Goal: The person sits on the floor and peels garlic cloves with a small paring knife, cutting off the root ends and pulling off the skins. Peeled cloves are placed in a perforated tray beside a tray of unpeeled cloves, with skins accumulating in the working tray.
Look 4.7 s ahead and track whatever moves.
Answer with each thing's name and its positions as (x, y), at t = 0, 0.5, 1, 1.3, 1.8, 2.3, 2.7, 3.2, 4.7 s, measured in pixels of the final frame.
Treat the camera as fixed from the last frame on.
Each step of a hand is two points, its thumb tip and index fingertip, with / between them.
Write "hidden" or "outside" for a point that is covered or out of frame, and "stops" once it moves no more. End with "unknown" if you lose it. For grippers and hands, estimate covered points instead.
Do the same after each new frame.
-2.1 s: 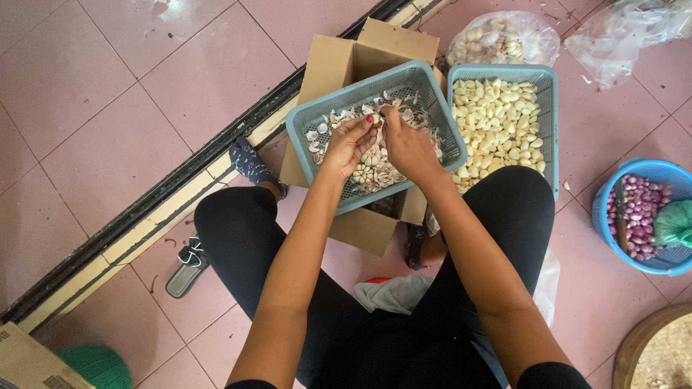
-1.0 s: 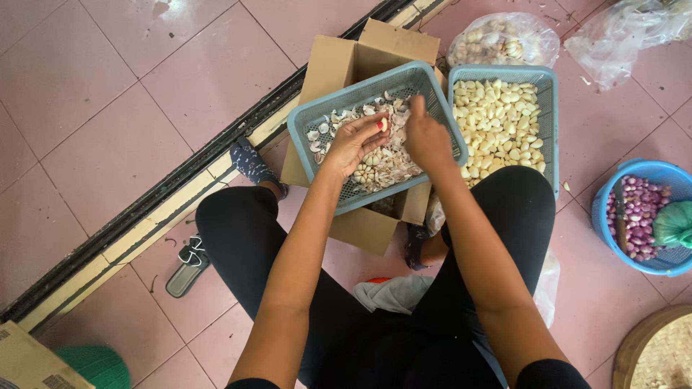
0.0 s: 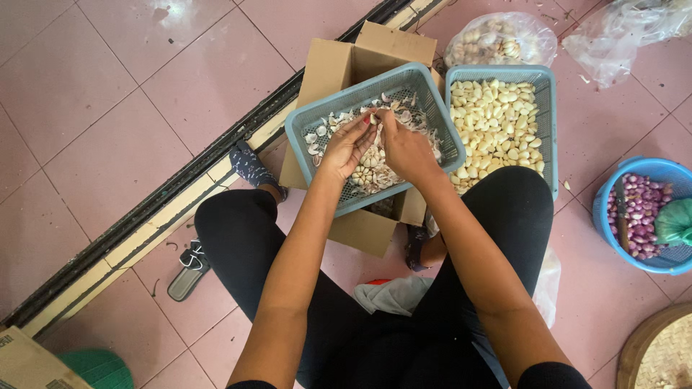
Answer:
small paring knife: (381, 113) (378, 116) (389, 113) (401, 110) (379, 123) (381, 121) (388, 115) (379, 121) (413, 111)
small garlic clove: (374, 119) (373, 118) (375, 123) (375, 123) (373, 125) (374, 123) (378, 126) (375, 123) (384, 131)
left hand: (365, 121)/(372, 114) (364, 120)/(371, 114) (370, 123)/(375, 114) (371, 124)/(375, 112) (364, 125)/(372, 122) (365, 123)/(372, 122) (369, 127)/(377, 122) (366, 126)/(372, 121) (377, 134)/(383, 123)
right hand: (384, 134)/(383, 113) (385, 137)/(382, 118) (393, 131)/(390, 115) (400, 128)/(402, 108) (386, 142)/(384, 124) (390, 143)/(385, 118) (397, 138)/(391, 114) (388, 140)/(384, 121) (402, 125)/(413, 106)

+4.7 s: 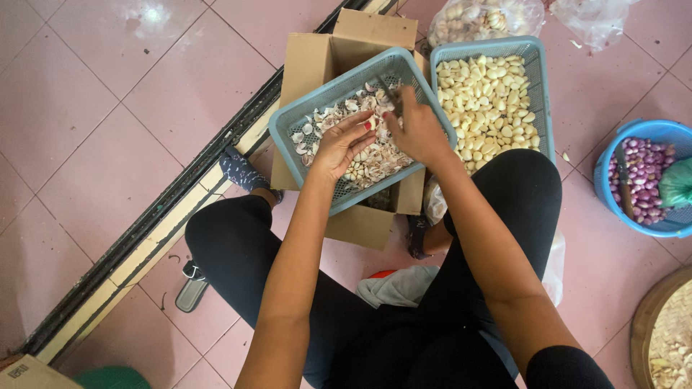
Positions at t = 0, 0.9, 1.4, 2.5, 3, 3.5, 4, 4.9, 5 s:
small paring knife: (398, 99) (375, 113) (378, 109) (397, 95) (475, 83) (445, 83) (412, 83) (393, 89) (393, 89)
small garlic clove: (372, 122) (368, 116) (367, 117) (380, 116) (468, 94) hidden hidden hidden hidden
left hand: (365, 126)/(369, 114) (359, 120)/(362, 112) (359, 121)/(363, 114) (371, 121)/(374, 113) (382, 125)/(385, 111) (364, 123)/(365, 114) (374, 121)/(372, 94) (369, 112)/(372, 100) (367, 113)/(370, 102)
right hand: (388, 115)/(398, 94) (379, 132)/(377, 108) (376, 127)/(379, 106) (391, 115)/(404, 102) (459, 91)/(465, 88) (415, 133)/(415, 131) (398, 105)/(396, 102) (377, 101)/(382, 118) (377, 103)/(382, 118)

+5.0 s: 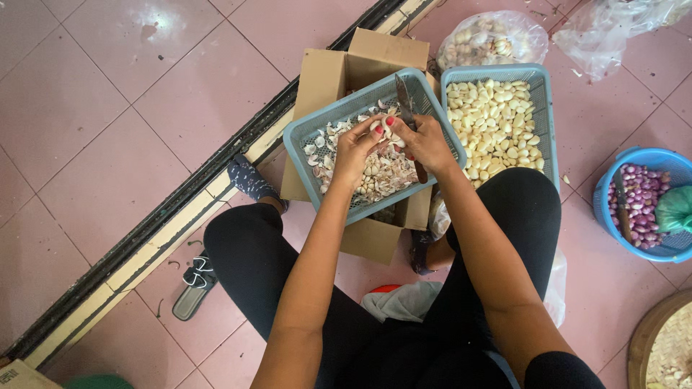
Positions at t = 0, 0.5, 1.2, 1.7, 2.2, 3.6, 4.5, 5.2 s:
small paring knife: (407, 108) (398, 113) (385, 119) (385, 123) (385, 121) (387, 111) (382, 112) (383, 120)
left hand: (379, 130)/(383, 118) (364, 124)/(365, 113) (375, 133)/(369, 113) (378, 132)/(373, 117) (377, 133)/(373, 118) (376, 135)/(378, 115) (370, 122)/(370, 105) (377, 126)/(372, 108)
right hand: (391, 120)/(394, 135) (395, 140)/(421, 148) (391, 144)/(393, 116) (393, 143)/(392, 117) (391, 140)/(389, 119) (391, 134)/(397, 117) (388, 136)/(393, 110) (384, 138)/(389, 113)

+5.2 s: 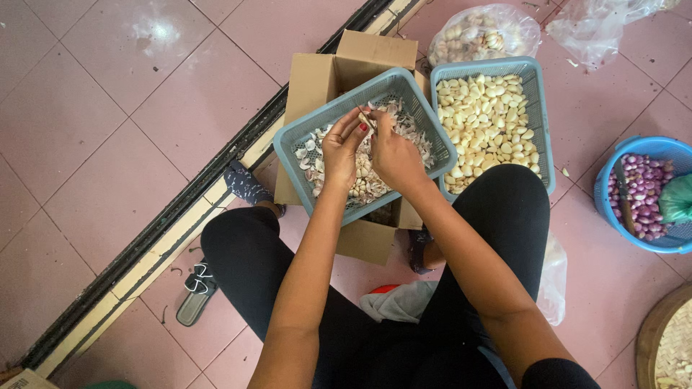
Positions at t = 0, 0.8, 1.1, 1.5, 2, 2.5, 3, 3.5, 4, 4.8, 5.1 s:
small paring knife: (371, 121) (374, 118) (374, 117) (380, 112) (400, 110) (371, 113) (373, 114) (375, 119) (395, 123) (369, 120) (370, 122)
large garlic clove: (364, 120) (367, 119) (368, 120) (365, 120) (344, 112) (364, 118) (368, 120) (369, 124) (361, 119) (362, 126) (364, 126)
left hand: (366, 127)/(361, 109) (368, 129)/(361, 111) (369, 131)/(365, 113) (370, 130)/(362, 112) (345, 121)/(339, 103) (359, 124)/(360, 107) (367, 127)/(361, 109) (372, 134)/(367, 114) (365, 130)/(359, 109) (361, 131)/(359, 118) (361, 131)/(359, 117)
right hand: (373, 139)/(376, 114) (376, 137)/(379, 115) (377, 137)/(383, 112) (380, 130)/(388, 111) (401, 131)/(408, 114) (375, 132)/(375, 107) (379, 132)/(377, 110) (383, 136)/(380, 120) (392, 129)/(401, 123) (375, 135)/(375, 122) (376, 140)/(379, 124)

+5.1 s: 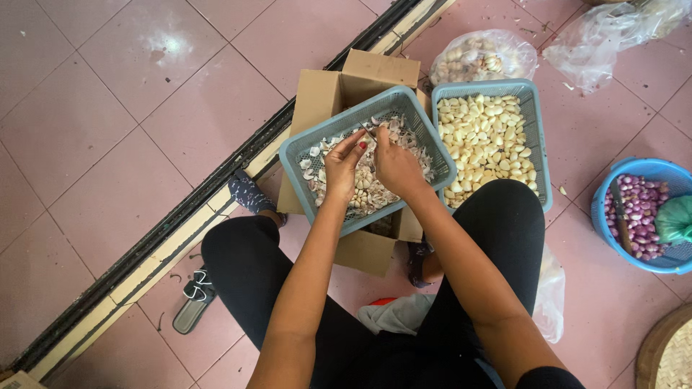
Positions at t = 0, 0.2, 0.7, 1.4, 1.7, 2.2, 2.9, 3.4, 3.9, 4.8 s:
small paring knife: (373, 136) (377, 132) (390, 130) (371, 137) (375, 135) (380, 134) (370, 136) stops
right hand: (378, 153)/(381, 138) (380, 148)/(383, 131) (392, 145)/(395, 129) (371, 151)/(376, 130) (377, 150)/(377, 134) (388, 147)/(387, 136) (377, 157)/(379, 137) (380, 160)/(379, 142) (377, 158)/(380, 141) (376, 154)/(377, 139)

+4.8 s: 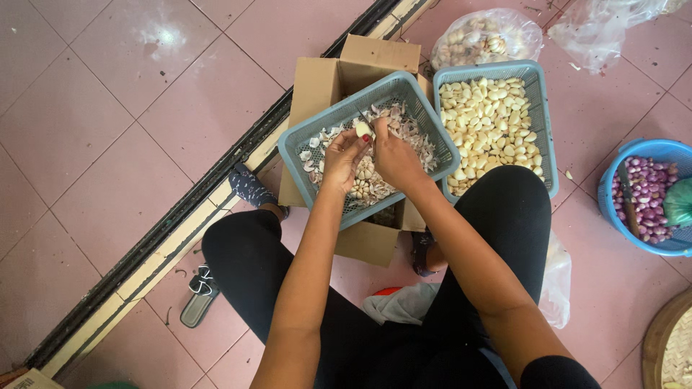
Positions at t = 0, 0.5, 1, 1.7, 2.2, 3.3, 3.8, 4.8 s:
small paring knife: (369, 123) (369, 124) (371, 124) (368, 125) (366, 128) (363, 130) (361, 131) (388, 115)

